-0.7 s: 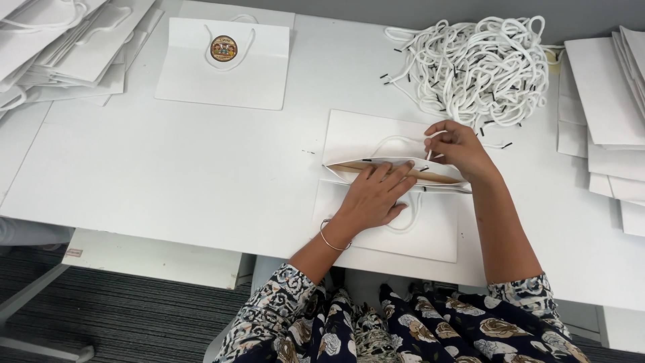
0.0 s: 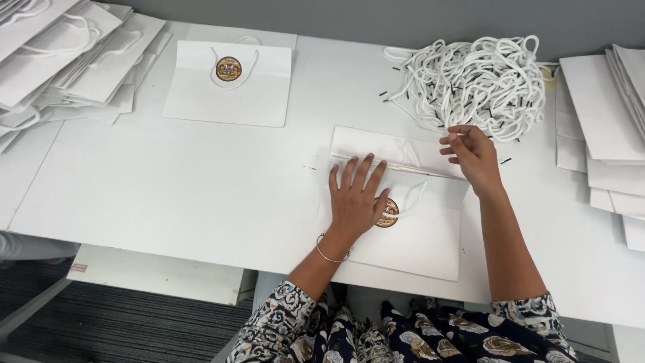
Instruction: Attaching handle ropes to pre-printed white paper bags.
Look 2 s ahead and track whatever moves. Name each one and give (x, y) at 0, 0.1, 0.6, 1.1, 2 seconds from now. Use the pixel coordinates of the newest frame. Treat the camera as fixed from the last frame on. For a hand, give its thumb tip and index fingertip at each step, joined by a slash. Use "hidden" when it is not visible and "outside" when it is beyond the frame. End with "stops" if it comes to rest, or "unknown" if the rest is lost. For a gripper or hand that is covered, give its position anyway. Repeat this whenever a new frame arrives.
white paper bag with round logo and rope handles: (395, 204) (396, 203) (396, 198) (392, 188) (373, 139)
left hand: (389, 190)/(385, 163) (379, 184)/(371, 155) (368, 175)/(352, 152) (363, 169)/(345, 147) (337, 163)/(327, 156)
right hand: (451, 135)/(451, 134) (452, 139)/(457, 144) (442, 163)/(469, 151) (442, 161)/(462, 145) (490, 115)/(499, 103)

